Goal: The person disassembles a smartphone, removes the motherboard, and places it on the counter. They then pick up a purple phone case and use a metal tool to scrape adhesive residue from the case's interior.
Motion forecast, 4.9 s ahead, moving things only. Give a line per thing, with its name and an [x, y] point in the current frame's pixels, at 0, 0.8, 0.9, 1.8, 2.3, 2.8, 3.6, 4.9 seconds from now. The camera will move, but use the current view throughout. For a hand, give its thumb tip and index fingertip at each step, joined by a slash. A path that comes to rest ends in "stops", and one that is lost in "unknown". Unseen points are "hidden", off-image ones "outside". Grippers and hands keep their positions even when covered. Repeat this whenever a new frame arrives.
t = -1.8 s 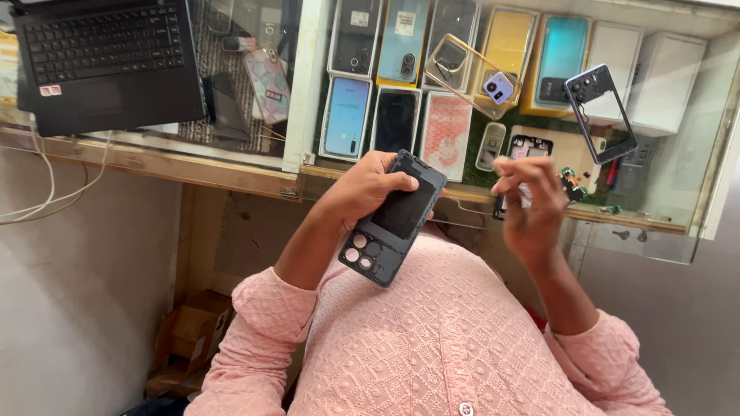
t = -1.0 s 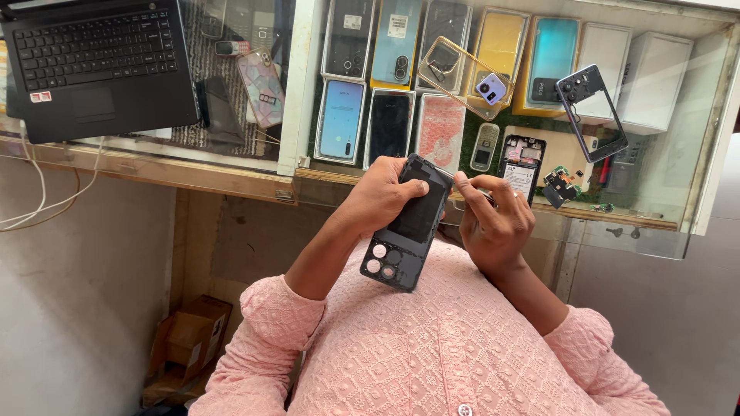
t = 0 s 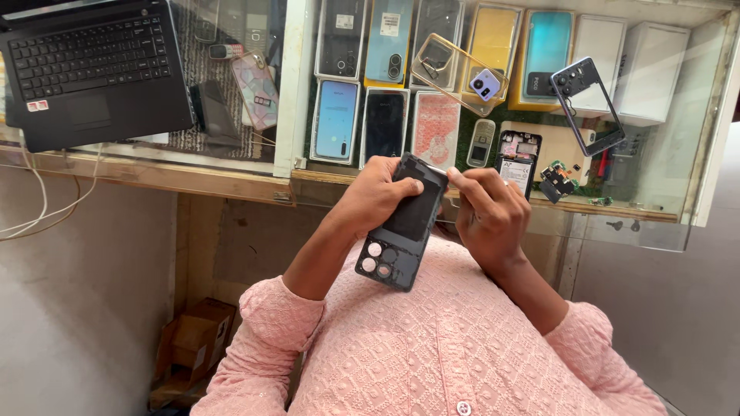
dark phone back cover: [402, 222] [401, 230] [401, 231] [396, 235] [396, 235] [391, 243] [384, 244] [373, 264]
metal tweezers: [451, 177] [448, 193] [447, 193] [460, 183] [447, 202] [442, 200] [464, 206] [441, 231]
left hand: [426, 191]/[432, 190] [426, 189]/[427, 193] [428, 190]/[425, 194] [425, 202]/[424, 205] [424, 203]/[422, 206] [420, 214]/[418, 216] [414, 221]/[422, 221] [408, 248]/[418, 248]
right hand: [472, 182]/[459, 172] [444, 185]/[441, 171] [443, 188]/[442, 174] [442, 183]/[441, 185] [432, 182]/[439, 181] [441, 205]/[441, 195] [459, 215]/[463, 201] [461, 239]/[436, 223]

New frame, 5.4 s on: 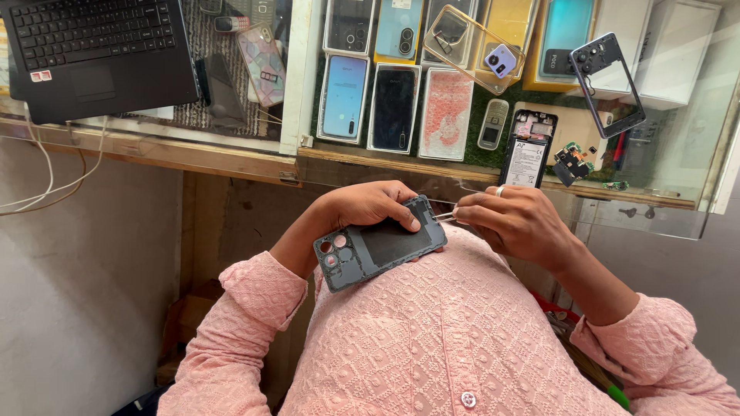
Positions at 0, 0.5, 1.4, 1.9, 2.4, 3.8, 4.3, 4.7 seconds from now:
metal tweezers: [451, 214] [453, 209] [453, 209] [454, 209] [455, 207] stops
right hand: [463, 224]/[457, 214] [461, 218]/[455, 216] [465, 221]/[456, 210] [465, 221]/[456, 206] [462, 217]/[456, 202] [459, 203]/[459, 193] [459, 203]/[462, 191] [457, 209]/[458, 198]

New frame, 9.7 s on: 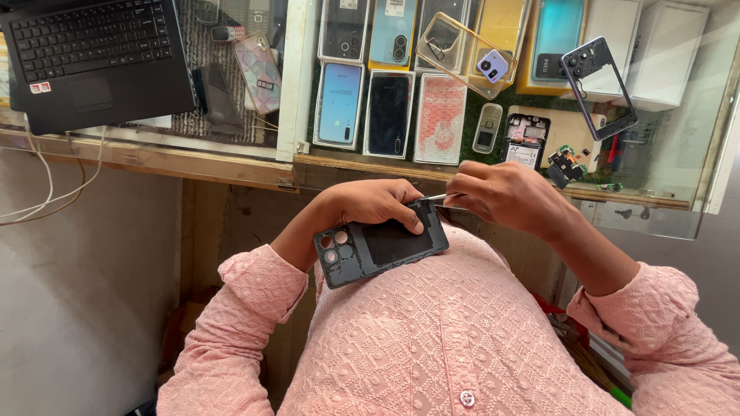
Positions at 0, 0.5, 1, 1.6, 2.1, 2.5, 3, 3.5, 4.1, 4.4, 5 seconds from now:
dark phone back cover: [382, 243] [382, 245] [381, 244] [382, 244] [372, 242] [369, 218] [368, 196] [382, 179] [392, 156] [388, 148] [388, 143]
metal tweezers: [446, 200] [445, 199] [443, 196] [441, 196] [447, 214] [443, 209] [441, 224] [442, 216] [452, 204] [448, 202] [452, 197]
left hand: [420, 231]/[426, 231] [419, 234]/[427, 234] [418, 234]/[425, 234] [419, 234]/[427, 234] [357, 188]/[406, 195] [349, 180]/[360, 151] [259, 153]/[349, 140] [387, 184]/[389, 160] [398, 159]/[392, 130] [395, 153]/[390, 128] [394, 149]/[387, 124]
right hand: [448, 208]/[453, 192] [446, 203]/[449, 187] [442, 199]/[446, 187] [447, 196]/[444, 189] [450, 218]/[448, 208] [443, 212]/[441, 203] [446, 228]/[444, 219] [447, 224]/[444, 215] [458, 216]/[454, 198] [452, 211]/[451, 193] [456, 199]/[455, 190]

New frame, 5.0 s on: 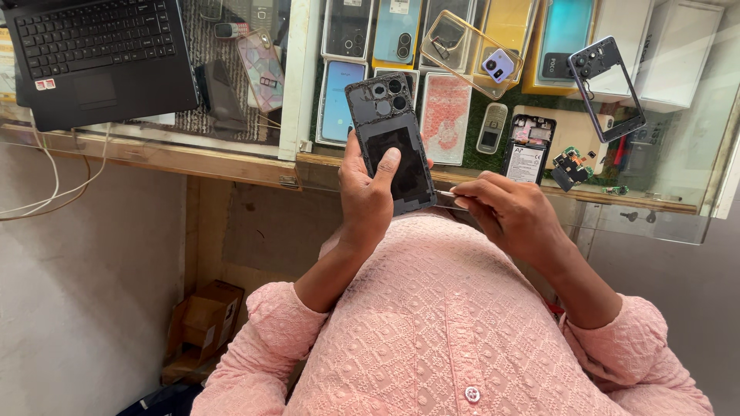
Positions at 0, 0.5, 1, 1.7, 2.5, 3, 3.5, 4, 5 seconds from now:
dark phone back cover: [391, 144] [391, 143] [403, 137] [403, 131] [405, 147] [407, 151] stops
metal tweezers: [454, 199] [462, 187] [471, 183] [460, 178] [465, 187] [464, 194] [462, 205] [463, 204] [463, 190]
left hand: [396, 150]/[389, 125] [423, 166]/[425, 158] [436, 173]/[430, 172] [429, 166]/[421, 161] [428, 171]/[429, 165] [431, 175]/[430, 169] [434, 182]/[432, 176] [434, 183]/[433, 176] [437, 186]/[434, 171]
right hand: [458, 201]/[457, 192] [461, 189]/[463, 184] [451, 183]/[454, 179] [445, 177]/[449, 175] [472, 185]/[457, 174] [451, 216]/[457, 190] [453, 205]/[467, 201] [451, 202]/[463, 190] [467, 197]/[465, 184]

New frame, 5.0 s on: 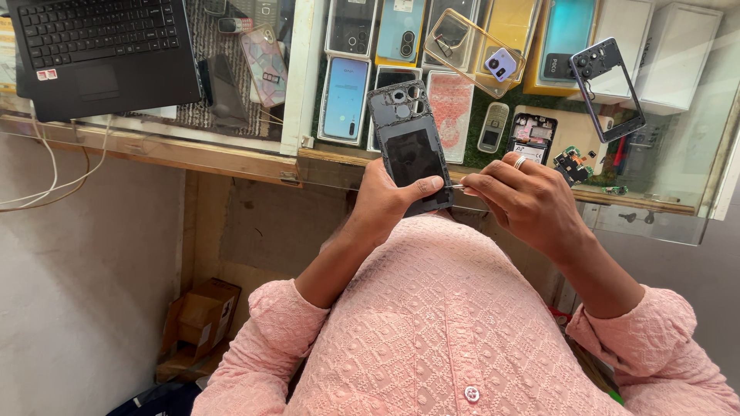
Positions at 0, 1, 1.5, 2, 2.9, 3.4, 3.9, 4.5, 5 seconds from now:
dark phone back cover: [410, 148] [410, 148] [408, 149] [415, 141] [420, 136] [402, 141] [419, 135] [411, 139] [427, 131]
metal tweezers: [464, 187] [464, 186] [479, 178] [482, 177] [468, 173] [507, 169] [484, 174] [478, 180] [472, 176]
right hand: [468, 195]/[466, 181] [468, 197]/[465, 182] [469, 182]/[472, 166] [455, 183]/[456, 178] [458, 173]/[461, 179] [479, 172]/[485, 162] [456, 176]/[459, 177] [460, 176]/[462, 168] [455, 170]/[458, 165]

